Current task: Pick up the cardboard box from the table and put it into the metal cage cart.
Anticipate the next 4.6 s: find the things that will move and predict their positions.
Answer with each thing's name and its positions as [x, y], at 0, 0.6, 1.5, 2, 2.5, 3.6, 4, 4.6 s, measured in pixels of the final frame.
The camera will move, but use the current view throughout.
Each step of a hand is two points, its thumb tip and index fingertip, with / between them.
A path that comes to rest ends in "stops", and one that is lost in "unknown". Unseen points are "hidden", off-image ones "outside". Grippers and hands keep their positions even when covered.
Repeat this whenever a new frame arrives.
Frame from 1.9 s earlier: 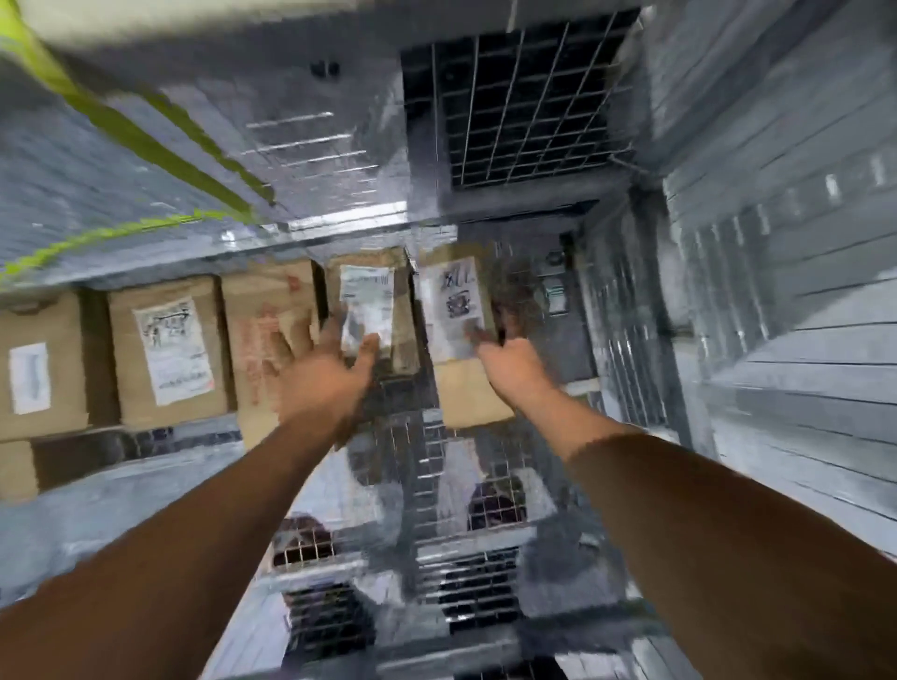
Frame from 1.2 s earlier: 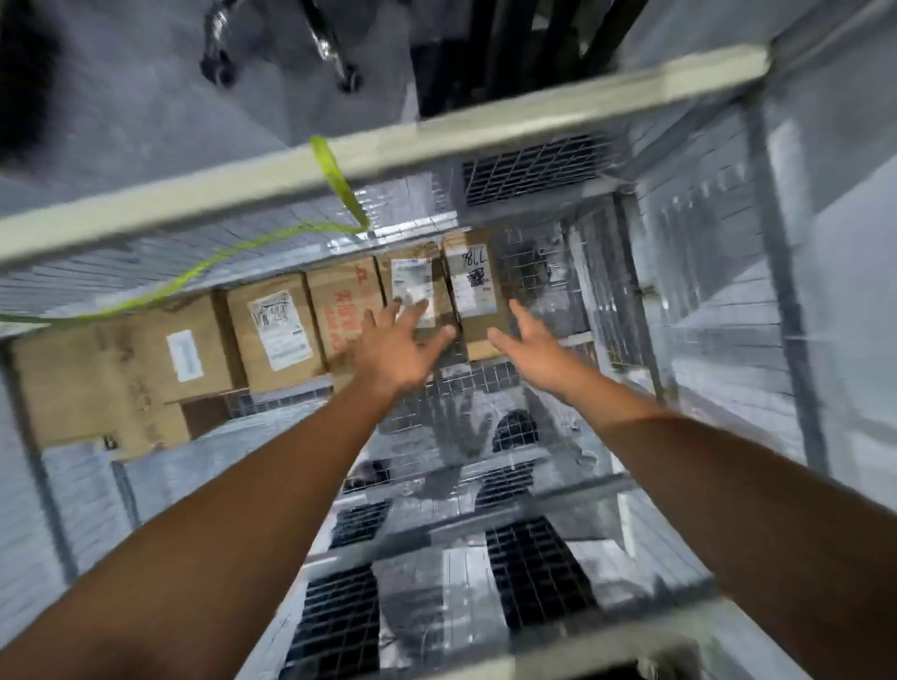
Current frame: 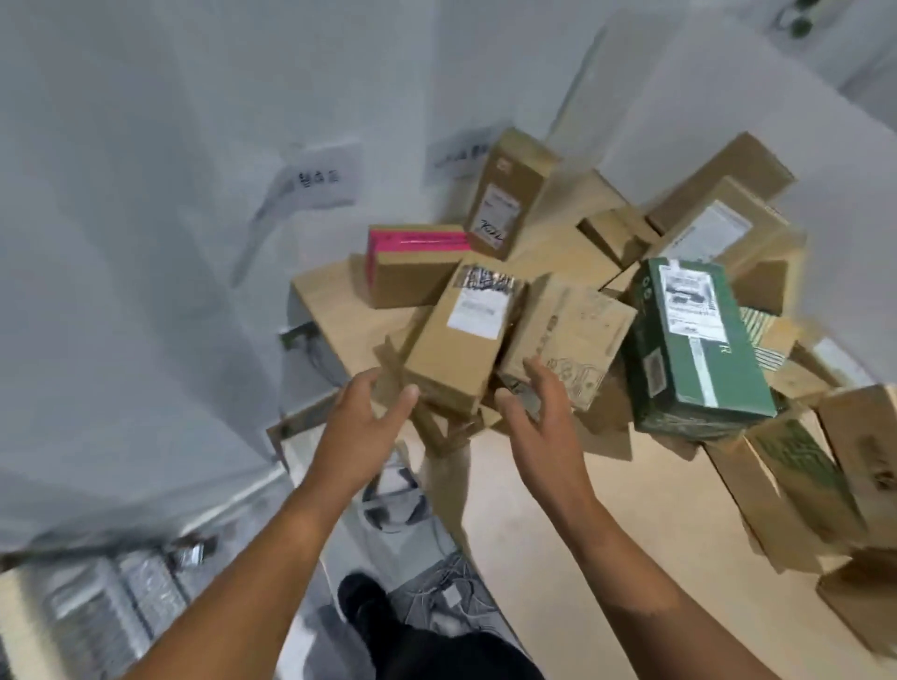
cardboard box with scribbled-out label: [464, 334] [446, 346] outside outside outside outside stops
slim taped cardboard box: [437, 418] [437, 418] [437, 418] [170, 611] outside hidden hidden hidden
left hand: [414, 387]/[390, 368] [428, 380]/[400, 378] outside outside outside outside outside [456, 426]/[415, 398]
right hand: [502, 386]/[522, 354] [474, 373]/[502, 350] outside outside outside outside outside [541, 418]/[546, 390]

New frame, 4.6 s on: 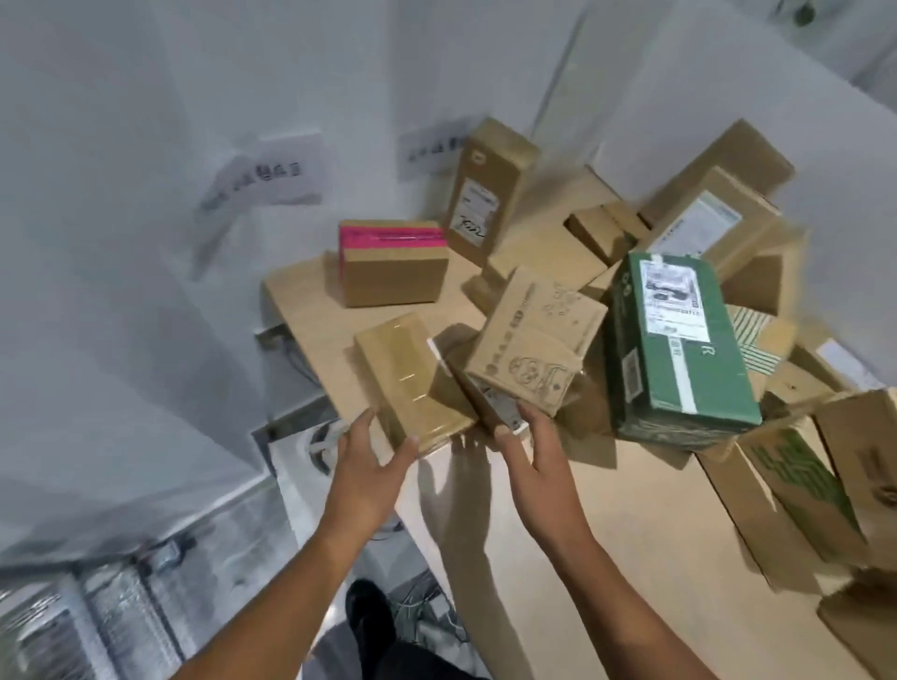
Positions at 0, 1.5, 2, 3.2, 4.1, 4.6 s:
left hand: [414, 431]/[375, 402] [245, 483]/[251, 465] outside outside outside outside
right hand: [502, 424]/[510, 394] [292, 480]/[323, 450] outside outside outside outside

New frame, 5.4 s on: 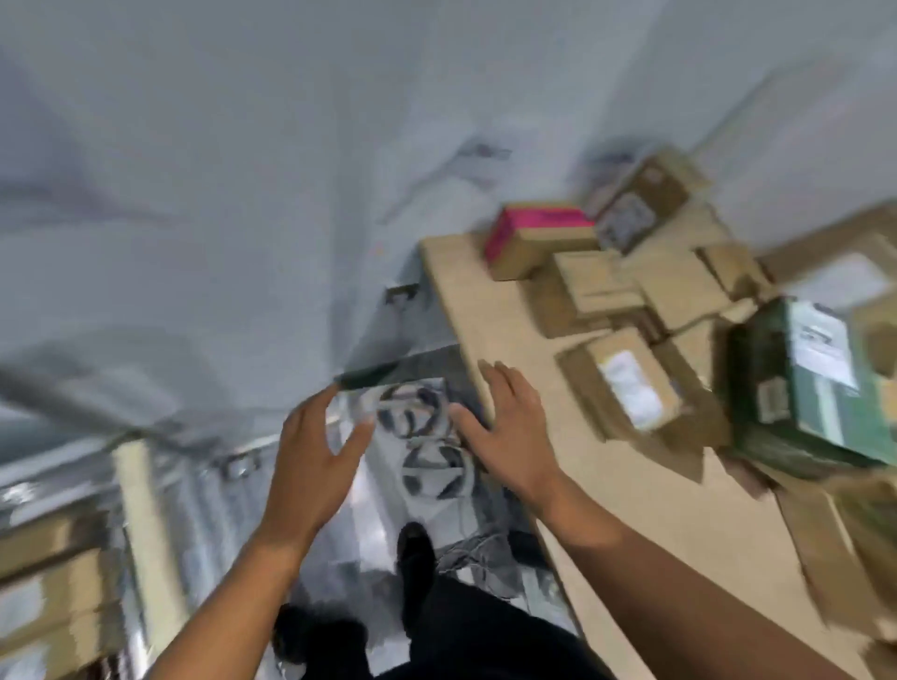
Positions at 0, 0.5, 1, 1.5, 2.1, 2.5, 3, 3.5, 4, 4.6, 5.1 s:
small box with yellow and blue marks: [624, 384] [666, 373] [639, 383] [425, 421] outside [77, 623] [162, 516] [167, 487] stops
left hand: [369, 415]/[339, 382] [629, 368]/[582, 346] [603, 384]/[569, 355] [394, 429]/[343, 438] outside [36, 638]/outside [134, 526]/[136, 564] [117, 544]/[134, 567] outside/[3, 660] [462, 464]/[441, 440] [831, 438]/[762, 414]
right hand: [453, 404]/[482, 362] [675, 415]/[692, 400] [652, 404]/[676, 396] [451, 413]/[465, 389] outside [42, 557]/[35, 534] [83, 530]/[67, 517] [86, 535]/[67, 509] [89, 558]/[73, 516] [578, 458]/[592, 417] [887, 499]/[895, 479]

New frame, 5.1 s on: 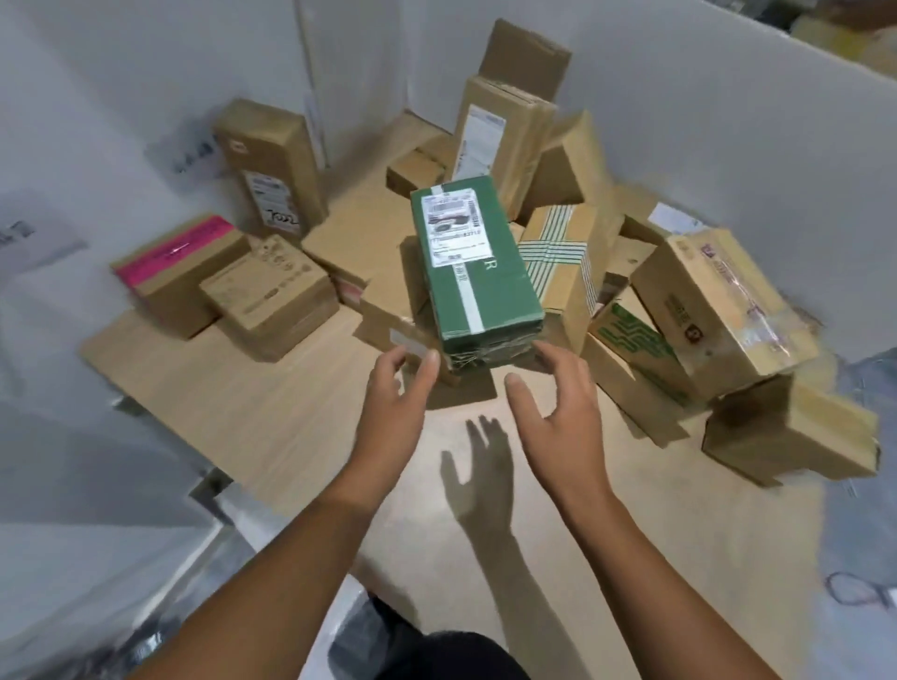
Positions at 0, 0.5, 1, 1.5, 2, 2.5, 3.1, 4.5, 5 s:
green box: [475, 269] [472, 274] [107, 549] outside outside outside outside outside outside
left hand: [432, 350]/[415, 343] [478, 311]/[447, 315] outside/[68, 629] outside outside outside outside outside outside
right hand: [510, 374]/[527, 340] [512, 306]/[522, 298] [7, 587]/[46, 467] outside outside outside outside outside outside

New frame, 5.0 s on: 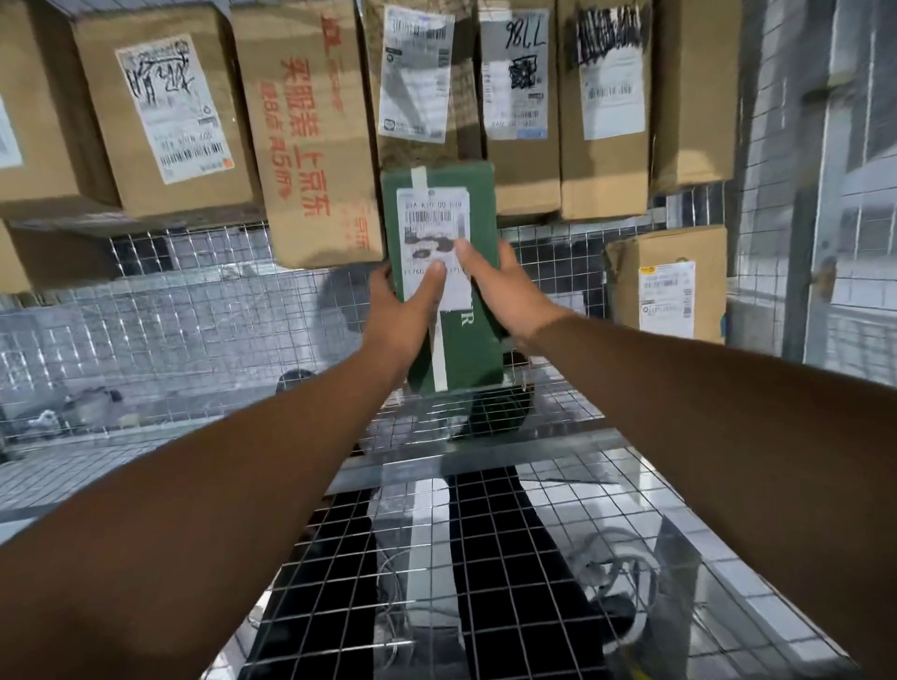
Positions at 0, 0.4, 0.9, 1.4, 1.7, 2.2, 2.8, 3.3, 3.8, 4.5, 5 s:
right hand: [451, 239]/[482, 236] [471, 251]/[501, 250] unknown

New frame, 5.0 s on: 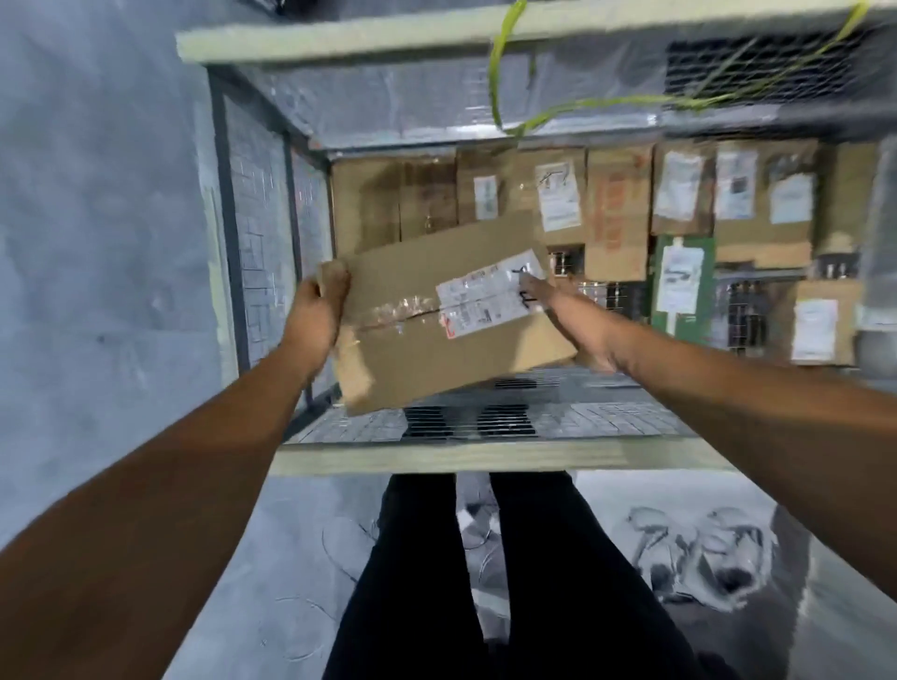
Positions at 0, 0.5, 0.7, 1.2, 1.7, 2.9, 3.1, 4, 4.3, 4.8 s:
large flat cardboard box marked 7786: [448, 311] [418, 331] [405, 326] [418, 328] [414, 322] stops
cardboard box with cartoon print: hidden hidden hidden hidden hidden outside outside outside outside [858, 288]
left hand: [346, 262]/[352, 283] [376, 284]/[348, 300] [378, 302]/[342, 280] [406, 320]/[370, 281] [682, 425]/[636, 324] outside outside outside outside [873, 284]/[821, 243]
right hand: [510, 271]/[525, 282] [462, 295]/[466, 315] [455, 300]/[455, 316] [456, 303]/[486, 298] [750, 440]/[757, 423] outside outside outside outside outside

